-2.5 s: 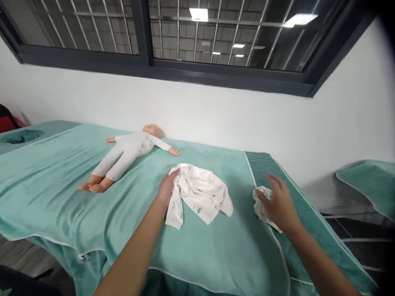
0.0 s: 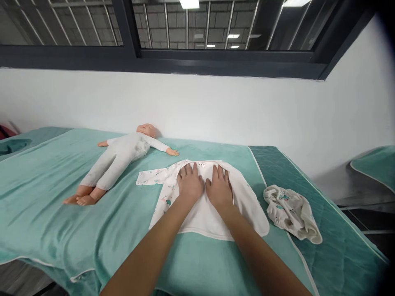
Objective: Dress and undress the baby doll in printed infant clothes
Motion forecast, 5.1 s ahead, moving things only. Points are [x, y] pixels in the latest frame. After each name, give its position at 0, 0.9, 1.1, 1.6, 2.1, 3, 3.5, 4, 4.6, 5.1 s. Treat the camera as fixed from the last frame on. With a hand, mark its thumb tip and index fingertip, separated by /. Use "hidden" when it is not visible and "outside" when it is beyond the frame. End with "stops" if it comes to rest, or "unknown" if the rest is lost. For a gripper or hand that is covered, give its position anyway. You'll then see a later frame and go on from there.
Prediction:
white printed baby shirt: [207, 200] [210, 183] [210, 181] [205, 181] [202, 181] [201, 181] [202, 182] [204, 180] [210, 185] [205, 185]
left hand: [199, 175]/[195, 164] [203, 168]/[197, 161] [205, 181]/[202, 173] [165, 199]/[158, 196] [156, 192]/[156, 195] [153, 172]/[152, 164] [150, 172]/[149, 167] [178, 201]/[180, 191] [172, 197]/[174, 197] [161, 190]/[163, 189]
right hand: [211, 179]/[215, 166] [207, 170]/[207, 167] [206, 177]/[208, 170] [208, 200]/[209, 187] [207, 201]/[207, 188] [207, 201]/[214, 212] [196, 189]/[199, 190] [181, 162]/[186, 156] [195, 160]/[196, 159] [188, 160]/[188, 157]

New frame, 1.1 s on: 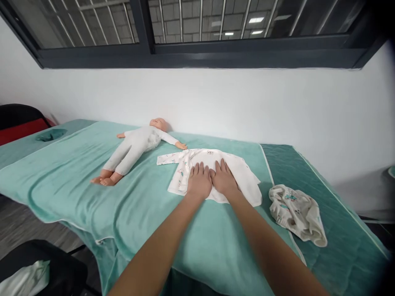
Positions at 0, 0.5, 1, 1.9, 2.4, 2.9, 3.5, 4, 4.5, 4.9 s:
white printed baby shirt: [214, 175] [209, 174] [206, 174] [205, 174] [206, 175] [208, 173] [213, 178] [208, 178] stops
left hand: [209, 174]/[207, 166] [171, 187]/[165, 184] [163, 180]/[164, 183] [161, 162]/[161, 155] [159, 162]/[158, 158] [182, 190]/[185, 182] [177, 186]/[179, 186] [167, 179]/[170, 178] [173, 184]/[176, 182] [179, 186]/[184, 183]
right hand: [211, 171]/[213, 165] [210, 192]/[212, 180] [210, 192]/[211, 181] [210, 193]/[215, 203] [200, 181]/[202, 182] [188, 155]/[192, 149] [201, 154]/[202, 153] [194, 154]/[194, 151] [180, 180]/[180, 168] [193, 221]/[184, 206]

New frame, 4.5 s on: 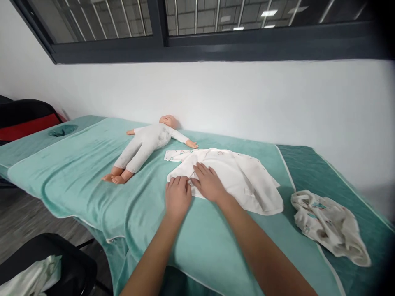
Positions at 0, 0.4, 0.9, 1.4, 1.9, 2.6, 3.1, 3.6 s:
left hand: [187, 183]/[189, 182] [194, 186]/[197, 184] [200, 187]/[205, 184] stops
right hand: [193, 179]/[192, 168] [212, 226]/[201, 208] [264, 175]/[269, 182] [281, 165]/[286, 159] [267, 171]/[271, 167] [286, 171]/[287, 164] [260, 171]/[259, 169] [270, 171]/[267, 165]

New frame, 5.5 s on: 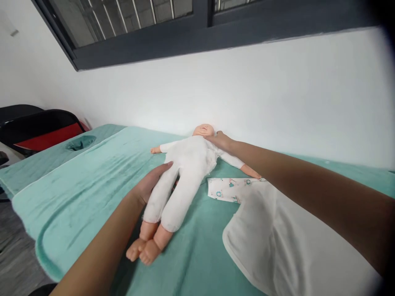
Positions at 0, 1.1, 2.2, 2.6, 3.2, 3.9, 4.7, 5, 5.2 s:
baby doll with white cloth body: [189, 159] outside outside outside outside outside outside outside outside
white printed baby shirt: [302, 243] [302, 243] [259, 215] [258, 216] [260, 221] [252, 210] [326, 245] [318, 242] [314, 236]
left hand: [173, 162]/[181, 175] [334, 222]/[327, 222] [261, 193]/[262, 201] [254, 193]/[252, 194] [262, 197]/[263, 203] [261, 200]/[261, 195] [321, 189]/[317, 183] [358, 187]/[366, 187] outside
right hand: [205, 136]/[218, 131] [359, 166]/[353, 151] [289, 193]/[280, 178] [292, 198]/[289, 190] [285, 195]/[290, 191] [383, 204]/[358, 188] outside outside/[370, 203] outside/[371, 205]

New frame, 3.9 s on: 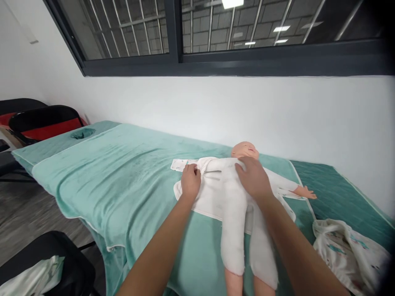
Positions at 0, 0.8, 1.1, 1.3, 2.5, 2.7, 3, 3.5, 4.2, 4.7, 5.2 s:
baby doll with white cloth body: [244, 187] [234, 180] [228, 180] [231, 181] [231, 177] [228, 174] [224, 173] [221, 174] [221, 178] [224, 180] [225, 180]
white printed baby shirt: [213, 192] [256, 212] [250, 209] [249, 205] [234, 193] [235, 193] [235, 196] [233, 190] [227, 179] [224, 177] [228, 180]
left hand: [197, 170]/[198, 168] [219, 160]/[220, 158] [228, 156]/[232, 157] [237, 183]/[243, 182] [274, 182]/[275, 179] [268, 174]/[273, 171] [263, 174]/[268, 172] [259, 172]/[262, 172] [255, 172]/[254, 169] [247, 174]/[249, 165] [238, 157]/[236, 155]
right hand: [239, 165]/[238, 160] [259, 172]/[257, 170] [248, 176]/[246, 169] [248, 178]/[245, 170] [305, 187]/[302, 185] [290, 184]/[289, 184] [263, 186]/[274, 194] unknown

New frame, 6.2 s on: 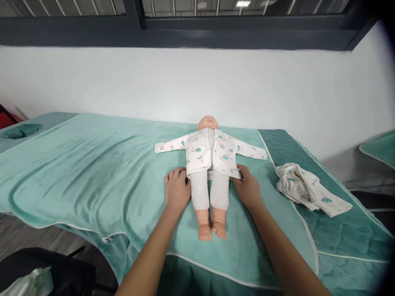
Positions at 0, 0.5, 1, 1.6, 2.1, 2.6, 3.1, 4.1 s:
white printed baby shirt: [211, 152] [211, 154] [208, 153] [210, 154] [210, 154] [212, 150] [212, 149] [224, 153]
left hand: [189, 178]/[190, 176] [180, 181]/[181, 179] [177, 182]/[181, 174] [177, 182]/[181, 174] [181, 157]/[184, 156] [195, 143]/[190, 141] [193, 141]/[194, 139] [175, 162]/[176, 155]
right hand: [233, 173]/[234, 166] [240, 178]/[238, 164] [230, 168]/[223, 153] [226, 187]/[222, 175] [240, 162]/[239, 160] [231, 149]/[230, 149] [237, 148]/[233, 144] [262, 187]/[267, 177]

